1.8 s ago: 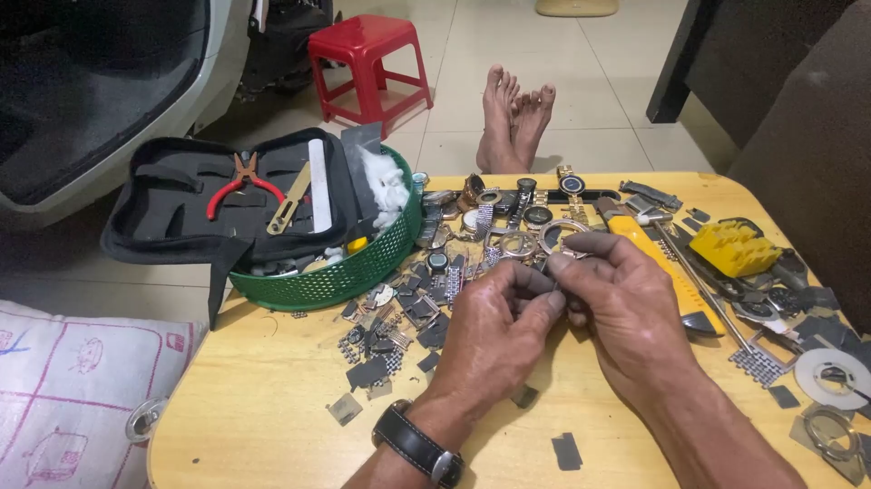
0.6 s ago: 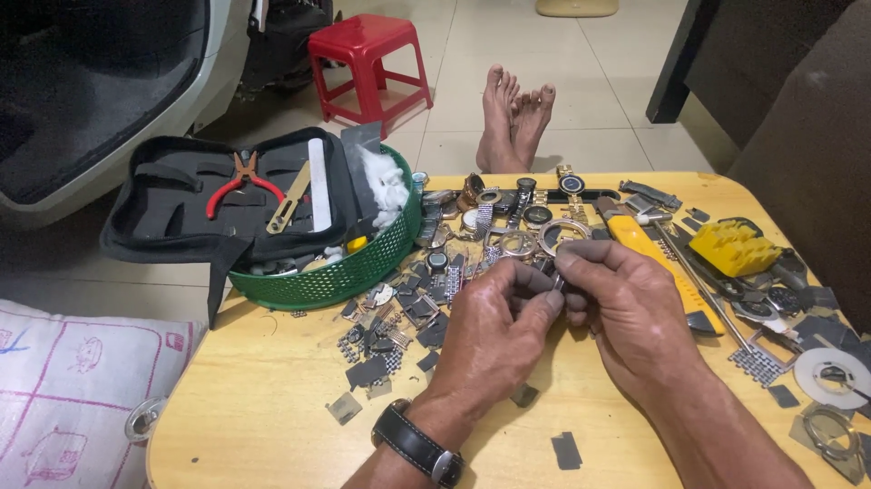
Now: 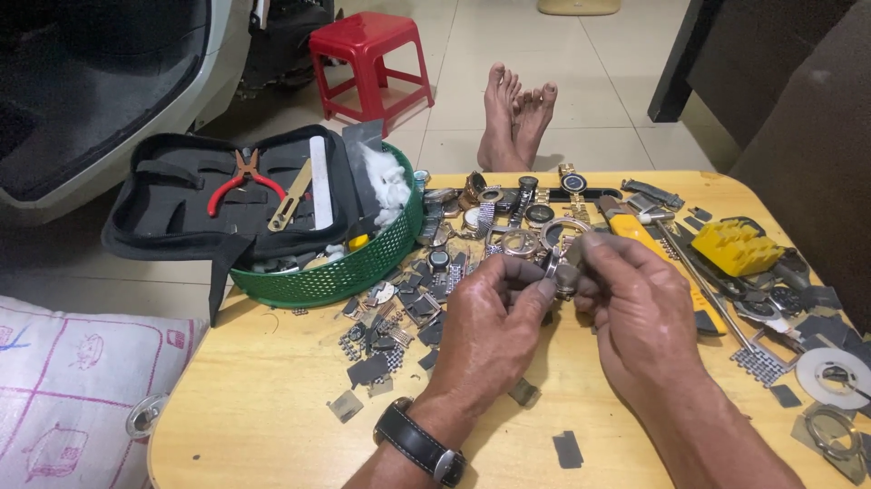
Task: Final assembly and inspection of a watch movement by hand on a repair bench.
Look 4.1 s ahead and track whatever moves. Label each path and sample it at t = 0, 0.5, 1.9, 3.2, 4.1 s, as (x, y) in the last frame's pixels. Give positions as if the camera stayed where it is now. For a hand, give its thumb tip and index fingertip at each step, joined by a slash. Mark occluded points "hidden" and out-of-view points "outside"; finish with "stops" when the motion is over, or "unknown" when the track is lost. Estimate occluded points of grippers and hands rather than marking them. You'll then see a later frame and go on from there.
small folded sandpaper piece: (573, 254) (554, 268) (563, 274) stops
right hand: (594, 244)/(581, 241) (562, 261)/(562, 252) (571, 274)/(580, 250) (574, 272)/(585, 251) (565, 282)/(574, 260)

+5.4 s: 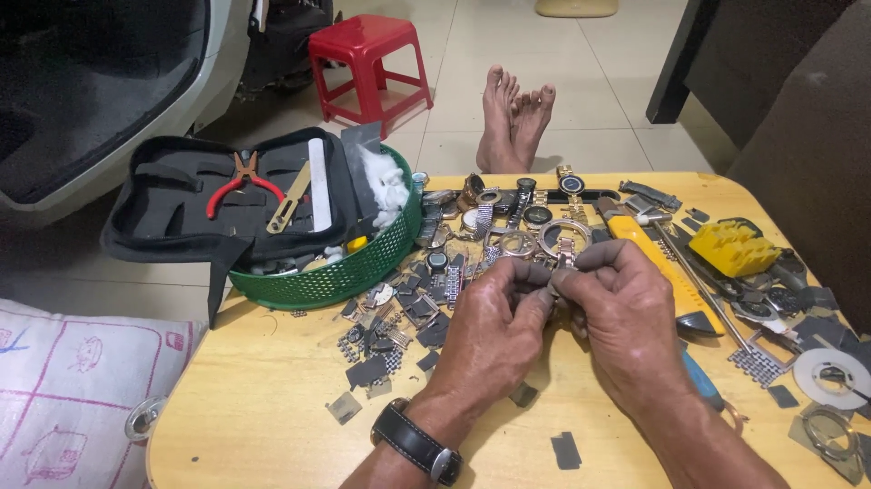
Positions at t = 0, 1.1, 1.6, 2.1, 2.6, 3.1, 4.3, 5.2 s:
small metal watch case: (554, 288) (545, 285) (548, 276) (541, 272) (552, 275) (549, 272) (561, 288) (550, 272)
small folded sandpaper piece: (553, 285) (546, 279) (558, 277) (563, 275) (567, 273) hidden hidden (563, 265)
left hand: (547, 301)/(553, 286) (541, 304)/(531, 266) (540, 308)/(534, 268) (540, 301)/(526, 259) (549, 303)/(538, 265) (543, 298)/(546, 271) (542, 303)/(556, 289) (543, 290)/(553, 282)
right hand: (563, 280)/(576, 261) (555, 283)/(561, 258) (566, 276)/(573, 256) (554, 289)/(543, 272) (576, 273)/(580, 251) (557, 279)/(568, 252) (584, 262)/(604, 247) (574, 271)/(571, 248)

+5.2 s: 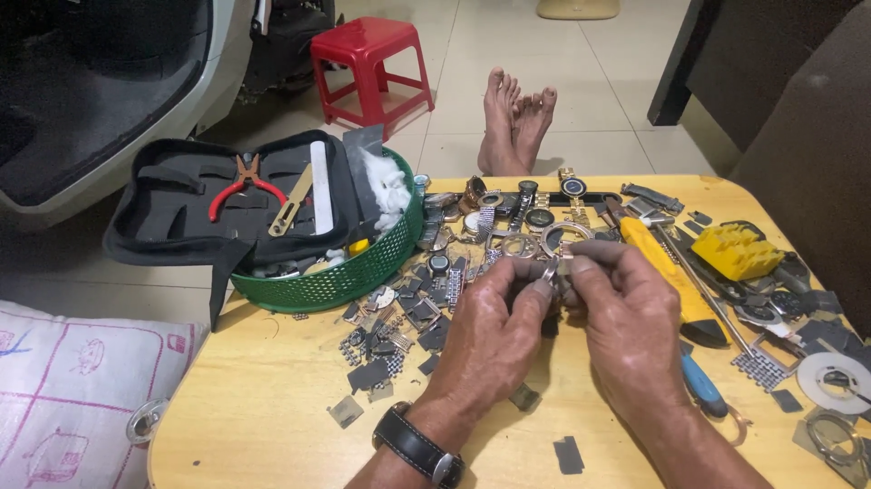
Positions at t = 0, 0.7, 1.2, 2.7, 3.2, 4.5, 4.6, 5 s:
right hand: (576, 272)/(573, 250) (571, 266)/(585, 244) (567, 271)/(582, 255) (576, 257)/(564, 267) (569, 275)/(557, 242) (568, 280)/(580, 248) (564, 281)/(581, 249) (564, 276)/(561, 258)

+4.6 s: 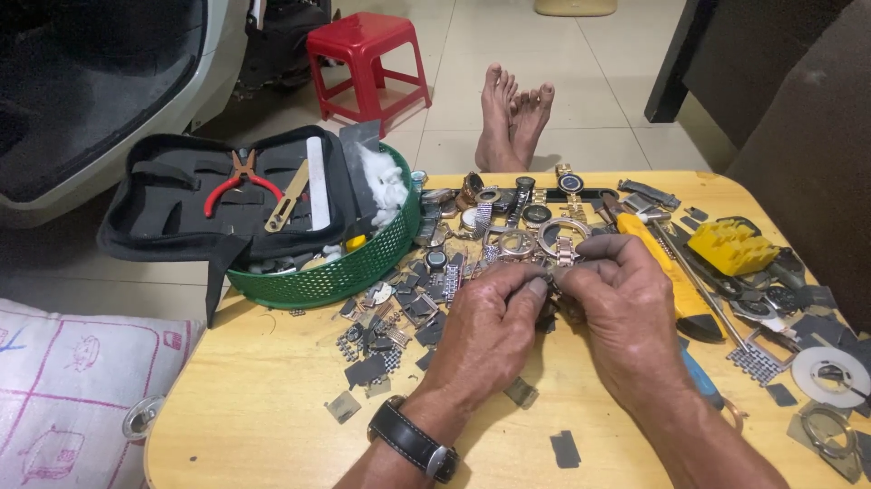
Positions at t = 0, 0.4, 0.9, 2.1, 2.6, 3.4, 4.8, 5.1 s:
left hand: (538, 287)/(555, 287) (538, 287)/(555, 287) (541, 290)/(559, 283) (540, 290)/(556, 287) (541, 291)/(555, 284) (540, 274)/(553, 284) (534, 281)/(549, 277) (526, 275)/(544, 272)
right hand: (564, 278)/(581, 246) (564, 273)/(561, 255) (565, 271)/(563, 246) (566, 273)/(569, 247) (565, 272)/(568, 249) (559, 278)/(556, 253) (556, 279)/(562, 250) (567, 268)/(566, 246)

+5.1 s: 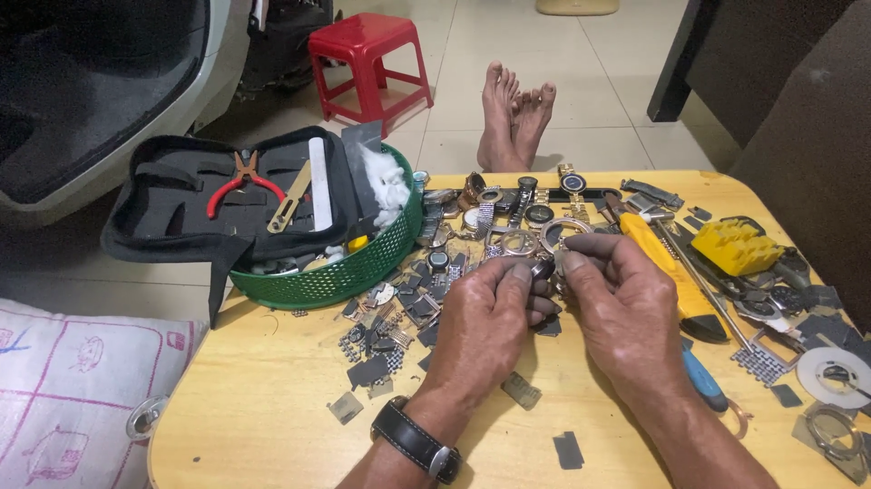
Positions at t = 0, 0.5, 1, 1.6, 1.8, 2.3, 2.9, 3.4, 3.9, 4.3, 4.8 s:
left hand: (526, 275)/(545, 272) (539, 291)/(552, 282) (534, 274)/(554, 277) (540, 286)/(555, 276) (536, 284)/(551, 276) (537, 287)/(552, 271) (531, 285)/(549, 271) (534, 285)/(551, 276) (524, 277)/(549, 269) (535, 286)/(551, 285) (537, 290)/(551, 284)
right hand: (568, 267)/(567, 246) (557, 277)/(552, 259) (572, 261)/(577, 237) (568, 265)/(569, 247) (570, 268)/(564, 254) (560, 266)/(548, 258) (558, 269)/(552, 262) (560, 273)/(554, 259) (567, 264)/(558, 254) (569, 265)/(565, 251) (570, 267)/(566, 252)

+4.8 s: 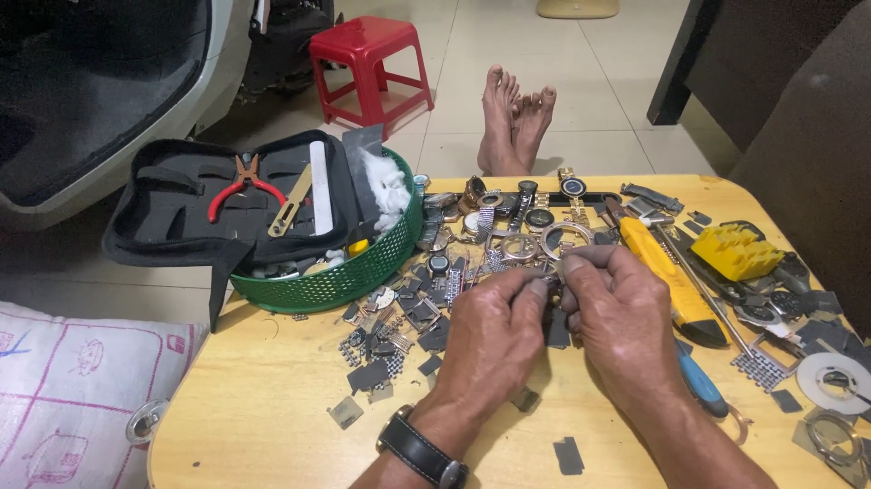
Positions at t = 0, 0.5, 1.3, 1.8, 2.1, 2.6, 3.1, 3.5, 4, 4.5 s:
small metal watch case: (554, 283) (555, 282) (549, 280) (540, 276) (531, 271) (539, 281) (549, 289) stops
small folded sandpaper piece: hidden (566, 258) hidden hidden hidden (540, 268) (568, 262) (555, 265) stops
left hand: (536, 293)/(551, 288) (539, 292)/(556, 291) (528, 289)/(545, 280) (528, 283)/(548, 279) (525, 273)/(543, 278) (532, 280)/(533, 271) (542, 301)/(532, 259) (544, 294)/(547, 280) (535, 291)/(539, 277) (541, 293)/(546, 279)
right hand: (569, 271)/(565, 255) (576, 264)/(571, 252) (565, 268)/(557, 255) (559, 276)/(545, 255) (543, 278)/(541, 261) (552, 279)/(545, 288) (581, 269)/(568, 257) (569, 270)/(560, 265) (574, 271)/(561, 261) (570, 278)/(564, 263)

